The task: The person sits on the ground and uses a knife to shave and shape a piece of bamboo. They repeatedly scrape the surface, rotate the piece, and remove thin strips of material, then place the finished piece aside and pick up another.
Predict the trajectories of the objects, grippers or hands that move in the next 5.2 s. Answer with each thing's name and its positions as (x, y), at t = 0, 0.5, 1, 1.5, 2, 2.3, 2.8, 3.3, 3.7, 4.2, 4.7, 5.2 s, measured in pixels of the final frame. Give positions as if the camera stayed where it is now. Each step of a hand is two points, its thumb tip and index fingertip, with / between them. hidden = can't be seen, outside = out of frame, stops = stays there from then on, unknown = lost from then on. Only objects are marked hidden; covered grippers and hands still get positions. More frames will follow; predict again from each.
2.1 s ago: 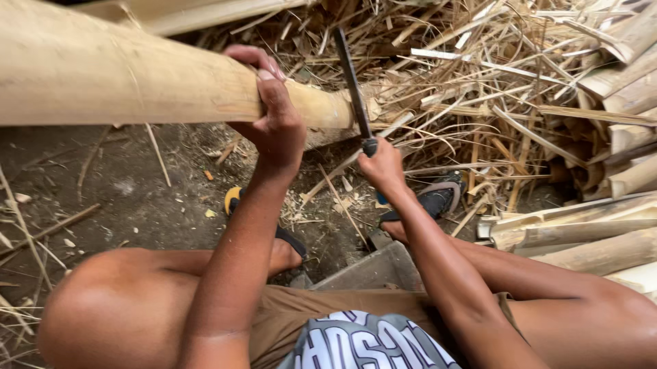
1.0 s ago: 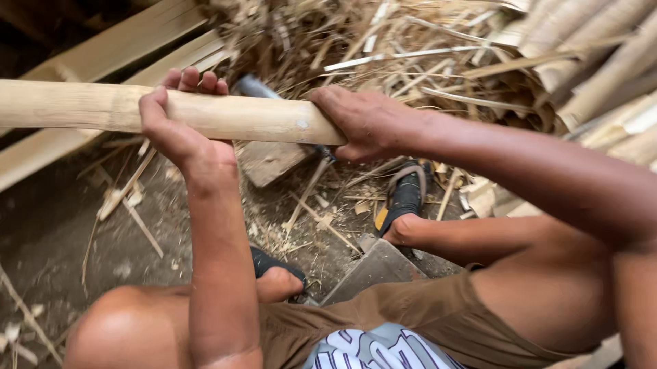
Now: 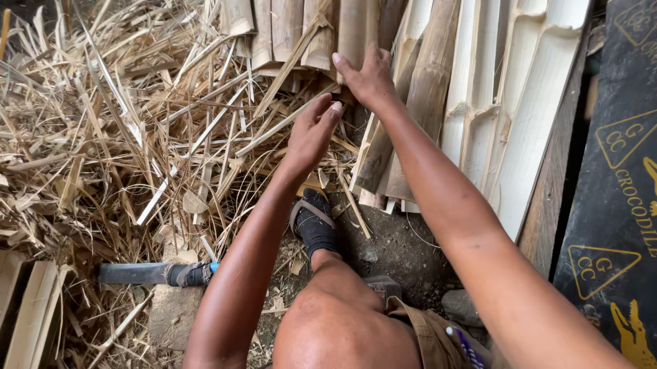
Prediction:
tan split bamboo piece: (354, 36) (211, 135) stops
large knife with blue handle: (156, 274) (156, 274) (156, 274) (156, 274) (158, 264) (159, 254) (124, 349) (119, 364) (111, 362) (122, 349) outside outside
split bamboo piece with pale interior and node: (431, 87) (411, 80) (373, 104) (120, 238) outside outside outside outside outside outside outside outside
left hand: (338, 110)/(326, 98) (363, 152)/(365, 137) (329, 113)/(337, 111) (66, 317)/(116, 243) outside outside outside outside outside outside outside outside
right hand: (335, 63)/(374, 46) (370, 140)/(420, 111) (353, 186)/(342, 152) (255, 293)/(236, 292) (173, 292)/(184, 284) (192, 262)/(170, 256) outside outside outside outside/(162, 367) outside outside

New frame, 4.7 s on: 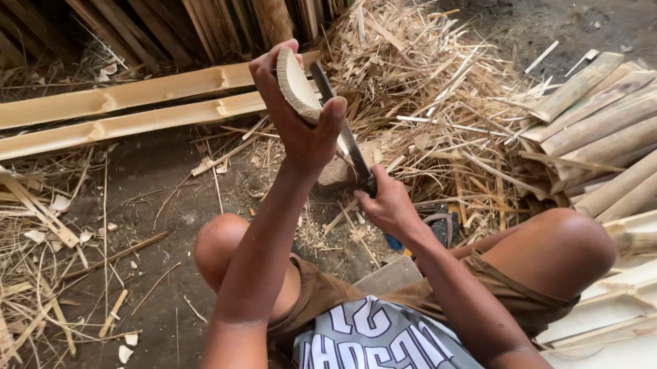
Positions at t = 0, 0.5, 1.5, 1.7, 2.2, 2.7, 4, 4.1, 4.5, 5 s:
large knife with blue handle: (349, 144) (340, 130) (356, 151) (342, 144) (328, 130) (326, 123) (325, 140) (307, 134) (327, 116) (311, 124)
split bamboo piece with pale interior and node: (313, 108) (304, 102) (293, 100) (298, 108) (312, 114) (309, 113) (298, 108) (296, 103) (291, 99) (285, 101)
left hand: (341, 103)/(291, 49) (331, 113)/(269, 51) (318, 112)/(246, 58) (321, 121)/(253, 56) (327, 128)/(260, 78) (324, 126)/(258, 77) (299, 116)/(221, 61) (300, 116)/(223, 62) (304, 101)/(227, 46) (300, 94)/(229, 47)
right hand: (357, 190)/(365, 182) (356, 177)/(363, 169) (369, 193)/(375, 184) (362, 194)/(368, 185) (360, 193)/(369, 182) (362, 191)/(372, 180) (357, 196)/(363, 185) (354, 202)/(361, 191) (349, 173)/(356, 162) (350, 185)/(355, 176)

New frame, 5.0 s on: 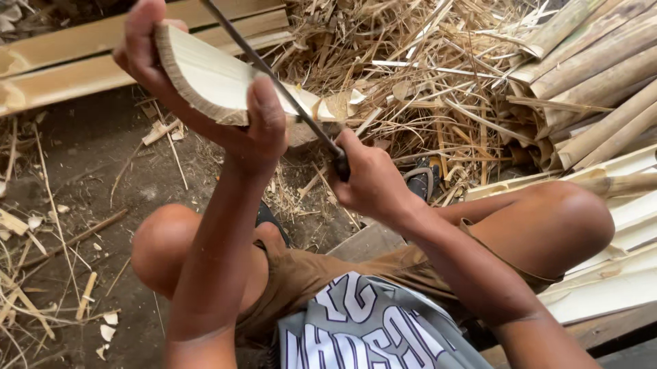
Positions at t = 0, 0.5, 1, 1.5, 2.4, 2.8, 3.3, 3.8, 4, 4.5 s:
large knife with blue handle: (287, 97) (303, 119) (331, 125) (317, 110) (295, 112) (308, 101) (324, 98) (279, 118) (307, 118) (308, 104)
split bamboo piece with pale interior and node: (241, 90) (215, 96) (206, 96) (213, 91) (304, 123) (319, 140) (312, 140) (298, 137) (280, 133) (261, 112)
left hand: (262, 78)/(145, 16) (191, 87)/(77, 33) (183, 103)/(49, 62) (188, 117)/(62, 73) (305, 174)/(233, 124) (334, 203)/(265, 162) (329, 193)/(260, 162) (313, 176)/(242, 151) (286, 157)/(212, 135) (270, 128)/(195, 100)
right hand: (337, 170)/(343, 160) (325, 164)/(328, 154) (347, 160)/(349, 145) (337, 155)/(343, 143) (342, 183)/(348, 170) (353, 189)/(366, 173) (368, 186)/(385, 178) (342, 181)/(352, 170) (334, 162)/(343, 148) (333, 158)/(333, 132)

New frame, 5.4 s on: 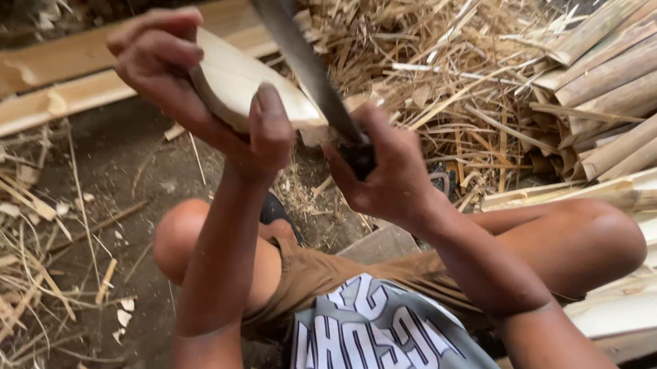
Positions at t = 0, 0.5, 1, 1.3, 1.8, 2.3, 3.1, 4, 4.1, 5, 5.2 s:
large knife with blue handle: (320, 87) (333, 106) (356, 125) (373, 85) (351, 130) (316, 115) (333, 116) (353, 133) (356, 141) (319, 113) (322, 97)
split bamboo piece with pale interior and node: (262, 94) (249, 86) (259, 81) (250, 78) (286, 105) (293, 102) (249, 97) (234, 86) (232, 82) (257, 87) (259, 90)
left hand: (260, 87)/(194, 54) (210, 84)/(142, 51) (187, 78)/(131, 37) (177, 79)/(102, 11) (240, 132)/(181, 54) (239, 144)/(190, 78) (162, 108)/(113, 38) (117, 84)/(83, 5) (92, 82)/(90, 12) (151, 93)/(214, 50) (145, 100)/(203, 54)
right hand: (338, 159)/(354, 146) (350, 158)/(357, 143) (361, 146)/(369, 136) (370, 118)/(374, 112) (362, 168)/(367, 153) (342, 180)/(349, 165) (353, 160)/(359, 139) (363, 169)/(371, 160) (362, 175)/(371, 167) (354, 168)/(345, 140) (343, 154)/(329, 133)

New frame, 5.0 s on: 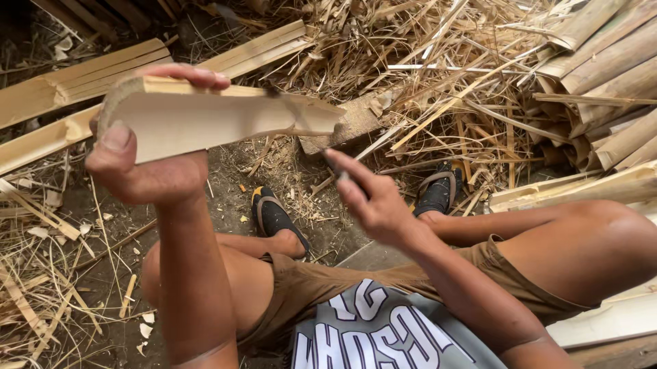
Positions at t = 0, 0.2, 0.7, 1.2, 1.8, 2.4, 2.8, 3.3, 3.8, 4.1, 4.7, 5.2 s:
large knife with blue handle: (308, 128) (310, 112) (304, 120) (348, 123) (309, 132) (373, 124) (317, 131) (347, 124) (265, 137) (265, 142) (355, 145) (282, 132)
split bamboo piece with pale interior and node: (231, 116) (234, 118) (223, 120) (219, 116) (232, 122) (231, 104) (216, 109) (193, 110) (210, 101) (205, 110) (199, 112) (210, 112)
left hand: (121, 134)/(185, 83) (117, 140)/(175, 88) (75, 134)/(128, 74) (83, 133)/(142, 85) (107, 154)/(178, 111) (59, 117)/(130, 77) (79, 122)/(138, 74) (42, 118)/(65, 60) (173, 80)/(94, 57) (154, 83)/(79, 58) (109, 95)/(42, 58) (185, 77)/(70, 106)
right hand: (346, 182)/(338, 152) (333, 169)/(321, 146) (338, 167)/(330, 145) (364, 156)/(364, 147) (360, 200)/(348, 168) (380, 147)/(380, 142) (327, 156)/(324, 133) (357, 150)/(358, 142) (322, 209)/(310, 173) (325, 213)/(313, 179) (364, 169)/(363, 160) (330, 207)/(315, 177)

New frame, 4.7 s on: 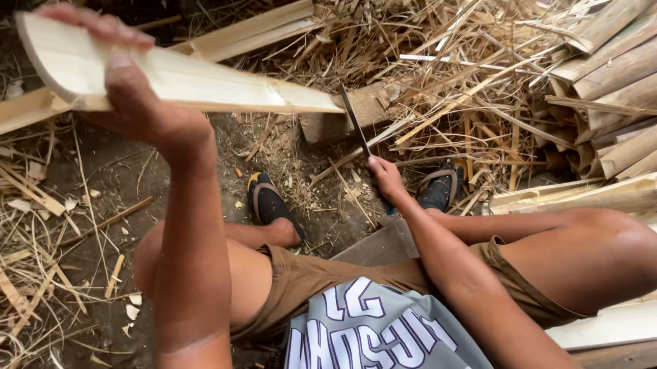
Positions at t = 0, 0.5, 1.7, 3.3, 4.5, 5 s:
large knife with blue handle: (360, 135) (292, 115) (293, 114) (370, 134) (360, 129) (397, 46)
split bamboo piece with pale interior and node: (210, 87) (223, 87) (221, 71) hidden (213, 83) (213, 86)
left hand: (119, 61)/(49, 16) (198, 49)/(79, 68) (165, 44)/(59, 48) unknown
right hand: (368, 160)/(367, 151) (337, 194)/(323, 164) (340, 179)/(330, 153) (380, 149)/(376, 150) (364, 167)/(371, 159) (367, 92)/(377, 87)

